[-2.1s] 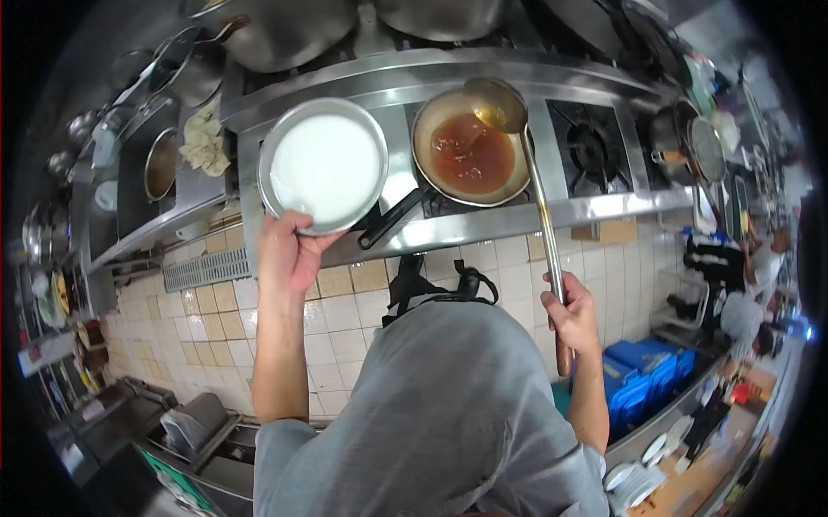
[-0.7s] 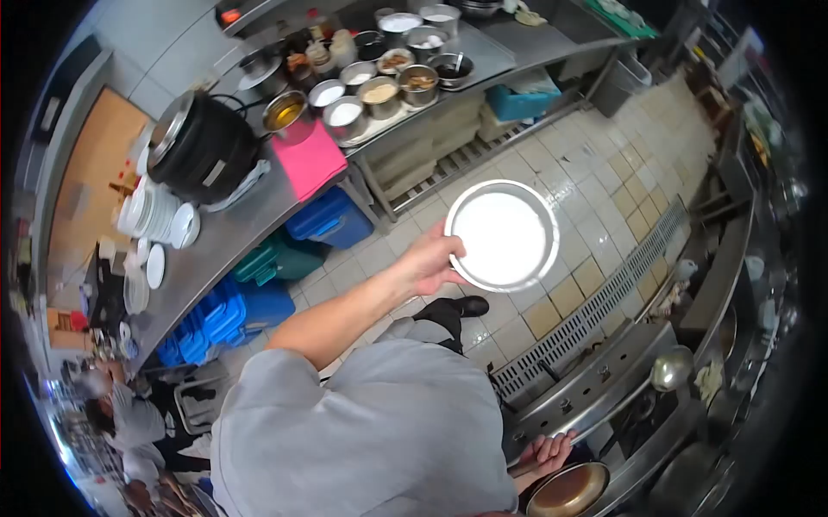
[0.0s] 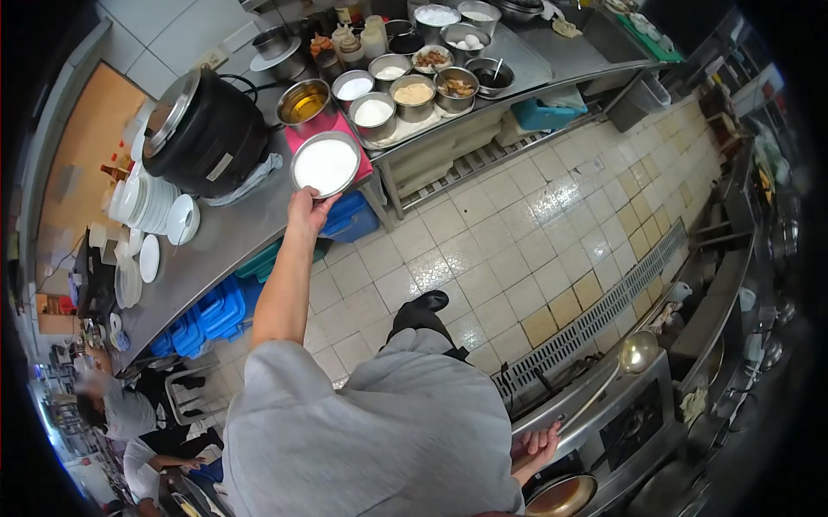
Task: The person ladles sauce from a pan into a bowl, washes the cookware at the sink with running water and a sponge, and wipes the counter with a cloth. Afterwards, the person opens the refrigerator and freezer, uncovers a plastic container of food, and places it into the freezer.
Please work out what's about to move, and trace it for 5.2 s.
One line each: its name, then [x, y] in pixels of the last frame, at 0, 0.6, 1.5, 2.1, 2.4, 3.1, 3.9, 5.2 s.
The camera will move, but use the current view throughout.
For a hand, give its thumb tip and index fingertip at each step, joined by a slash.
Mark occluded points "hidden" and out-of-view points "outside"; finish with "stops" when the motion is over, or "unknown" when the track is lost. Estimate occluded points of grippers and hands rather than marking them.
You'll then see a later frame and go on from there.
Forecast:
long steel ladle with wooden handle: [598, 394] [615, 429] outside outside outside [311, 447] [180, 253] [178, 235]
frying pan with black handle: [559, 498] [559, 498] [559, 498] [557, 491] [553, 505] [362, 484] [207, 386] [149, 280]
left hand: [317, 191]/[316, 180] [380, 174]/[365, 160] [636, 455]/[646, 454] [587, 451]/[585, 451] [593, 457]/[594, 459] [442, 462]/[439, 468] [250, 443]/[248, 443] [177, 348]/[175, 347]
right hand: [557, 431]/[556, 426] [567, 444]/[568, 440] [534, 504]/[532, 504] [547, 497]/[545, 499] [542, 499]/[540, 496] [359, 403]/[361, 405] [204, 272]/[208, 269] [213, 278]/[217, 272]

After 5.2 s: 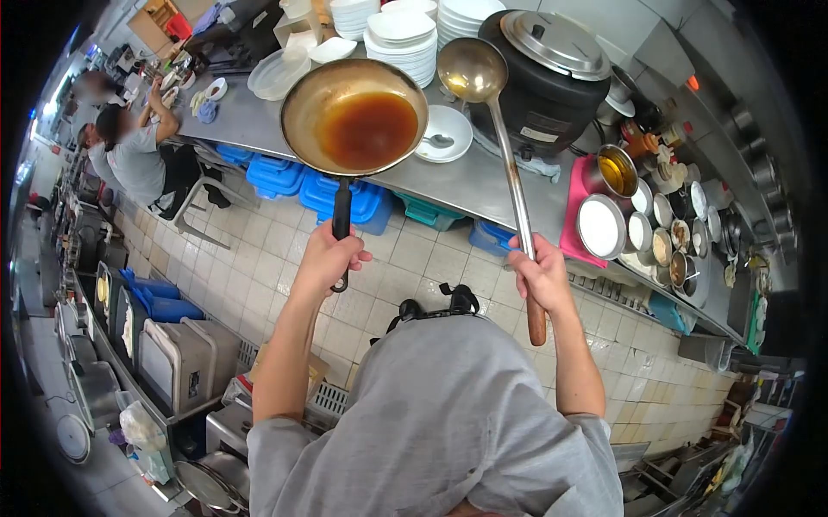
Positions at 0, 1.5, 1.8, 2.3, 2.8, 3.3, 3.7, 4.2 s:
long steel ladle with wooden handle: [510, 168] [499, 182] [497, 178] [498, 164] [490, 183] [499, 214] [631, 366] [652, 481]
frying pan with black handle: [354, 116] [395, 83] [408, 77] [421, 76] [396, 69] [458, 111] [649, 252] [695, 347]
left hand: [359, 242]/[353, 235] [366, 196]/[362, 189] [371, 194]/[362, 185] [379, 201]/[368, 192] [381, 185]/[371, 182] [393, 255]/[389, 246] [534, 335]/[539, 328] [624, 384]/[628, 379]
right hand: [512, 254]/[512, 248] [506, 251]/[507, 247] [506, 245]/[508, 235] [507, 230]/[512, 220] [514, 262]/[518, 245] [502, 314]/[489, 296] [575, 429]/[573, 411] [620, 495]/[622, 490]

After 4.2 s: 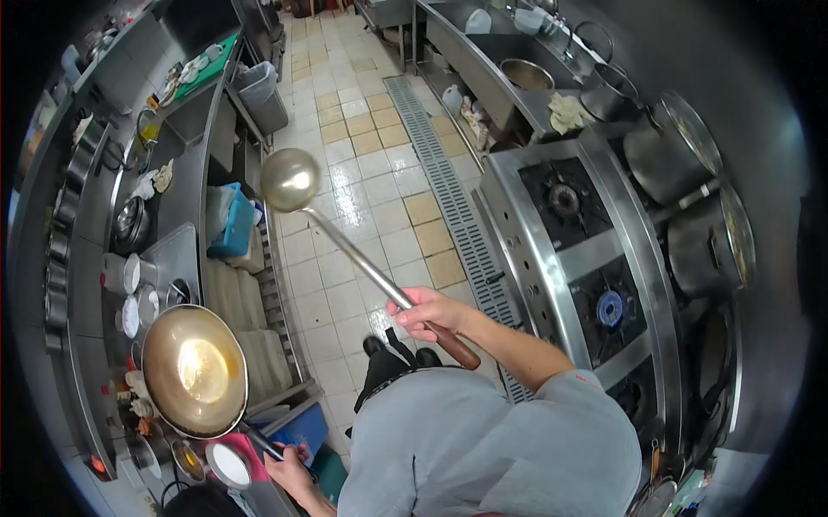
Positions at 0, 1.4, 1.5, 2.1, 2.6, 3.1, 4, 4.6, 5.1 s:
long steel ladle with wooden handle: [352, 252] [487, 52] [483, 44] [509, 46] [530, 57] [548, 62] [536, 68] [541, 54] [545, 34]
frying pan with black handle: [194, 371] [359, 54] [362, 51] [475, 21] [522, 52] [526, 81] stops
left hand: [288, 447]/[282, 446] [352, 78]/[351, 78] [353, 73]/[352, 73] [431, 23]/[428, 22] [488, 39]/[487, 40] [492, 51]/[491, 52] [569, 53]/[570, 60] [555, 60]/[551, 65] [561, 47]/[565, 48]
right hand: [400, 324]/[392, 319] [482, 90]/[482, 92] [474, 81]/[475, 83] [486, 68]/[488, 70] [510, 81]/[512, 87] [522, 69]/[529, 72] [525, 63]/[530, 66] [534, 55]/[540, 56] [528, 35]/[526, 42]

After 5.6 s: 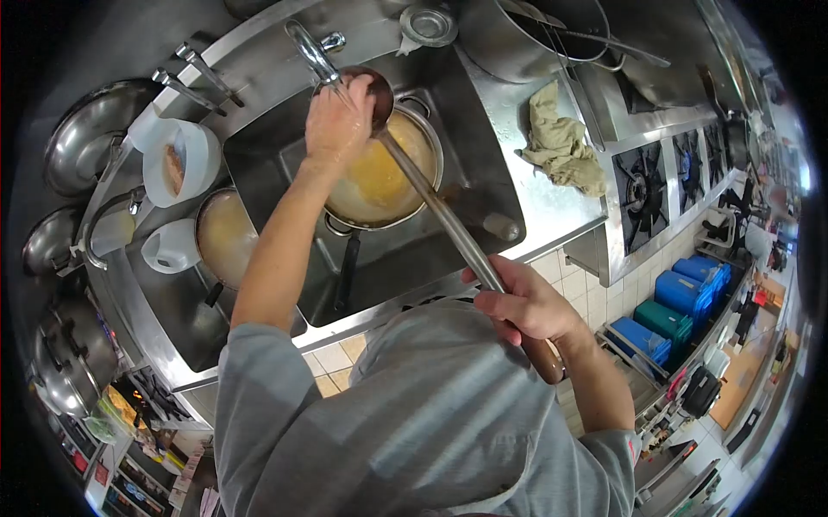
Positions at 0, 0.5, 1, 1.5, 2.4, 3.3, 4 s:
long steel ladle with wooden handle: [440, 211] [466, 193] [482, 205] [626, 136] [583, 90] [573, 110] [573, 110]
left hand: [371, 100]/[364, 88] [362, 98]/[335, 88] [387, 77]/[383, 64] [370, 205]/[369, 195] [152, 232]/[144, 230] [252, 228]/[259, 203] [352, 255]/[346, 251]
right hand: [480, 299]/[469, 282] [497, 292]/[488, 271] [518, 312]/[515, 292] [610, 263]/[626, 234] [639, 184]/[629, 164] [313, 211]/[297, 175] [355, 209]/[350, 202]

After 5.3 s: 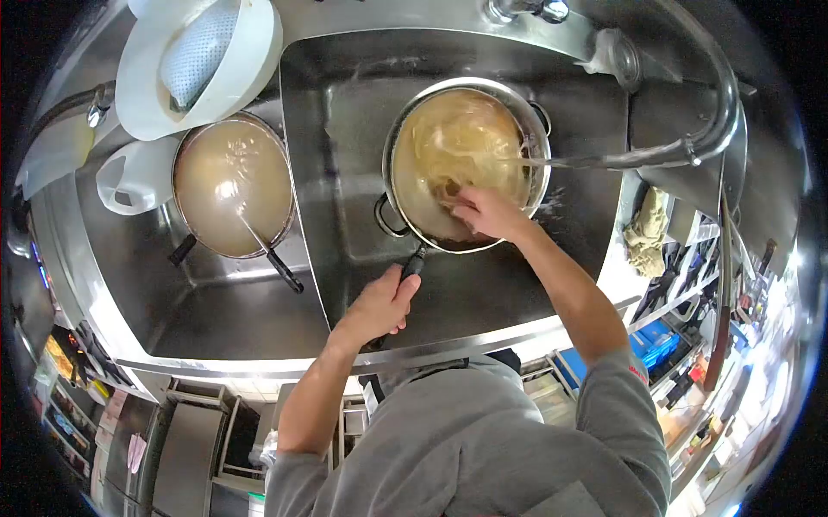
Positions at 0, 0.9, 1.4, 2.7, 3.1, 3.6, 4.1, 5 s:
frying pan with black handle: [463, 168] [456, 167] [456, 165] [456, 169] [452, 186] [462, 177] [447, 177] [501, 229]
orange-brown sponge: [449, 194] hidden hidden hidden [439, 215] [567, 123] [460, 124] [443, 79]
left hand: [418, 278]/[407, 291] [415, 284]/[400, 291] [415, 284]/[406, 294] [434, 304]/[430, 295] [426, 335]/[416, 327] [363, 330]/[345, 320] [367, 344]/[349, 332] [373, 357]/[360, 351]
right hand: [456, 214]/[452, 201] [467, 133]/[474, 128] [480, 171]/[479, 163] [467, 146]/[466, 134] [463, 229]/[455, 216] [609, 148]/[616, 124] [544, 206]/[549, 181] [530, 134]/[531, 102]

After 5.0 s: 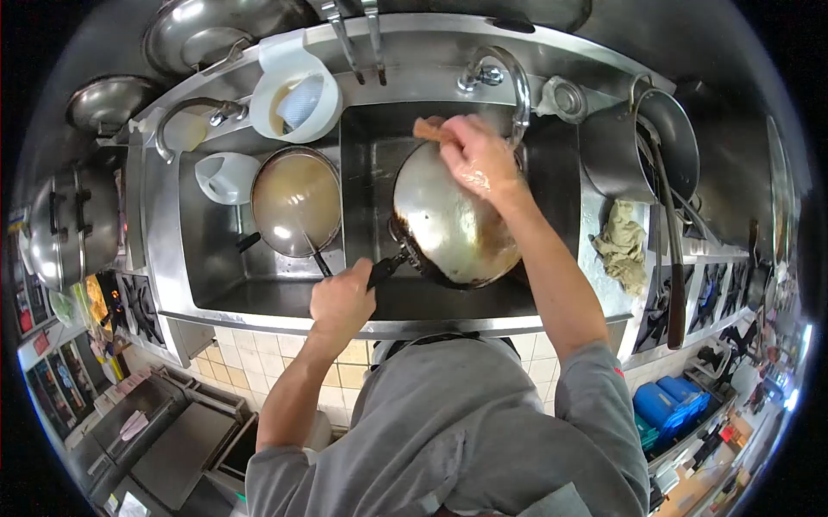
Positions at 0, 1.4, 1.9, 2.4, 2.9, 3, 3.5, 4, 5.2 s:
frying pan with black handle: [459, 213] [490, 184] [484, 211] [522, 212] [575, 247] [581, 265] [626, 345] [676, 370] [688, 324]
orange-brown sponge: [431, 131] [298, 98] stops
crumpled pale yellow cloth: [622, 247] [622, 247] [622, 247] [622, 247] [622, 247] [622, 247] [622, 247] [622, 247] [639, 220]
left hand: [369, 288]/[361, 278] [523, 281]/[520, 283] [506, 158]/[507, 159] [526, 139]/[523, 147] [486, 80]/[496, 81] [489, 69]/[499, 77] [492, 60]/[486, 77] [445, 127]/[447, 136] [643, 247]/[649, 203]
right hand: [448, 144]/[449, 129] [532, 286]/[514, 289] [512, 289]/[508, 289] [531, 331]/[530, 322] [548, 384]/[562, 363] [550, 394]/[565, 374] [539, 440]/[553, 424] [608, 413]/[611, 400] [608, 410]/[600, 401]

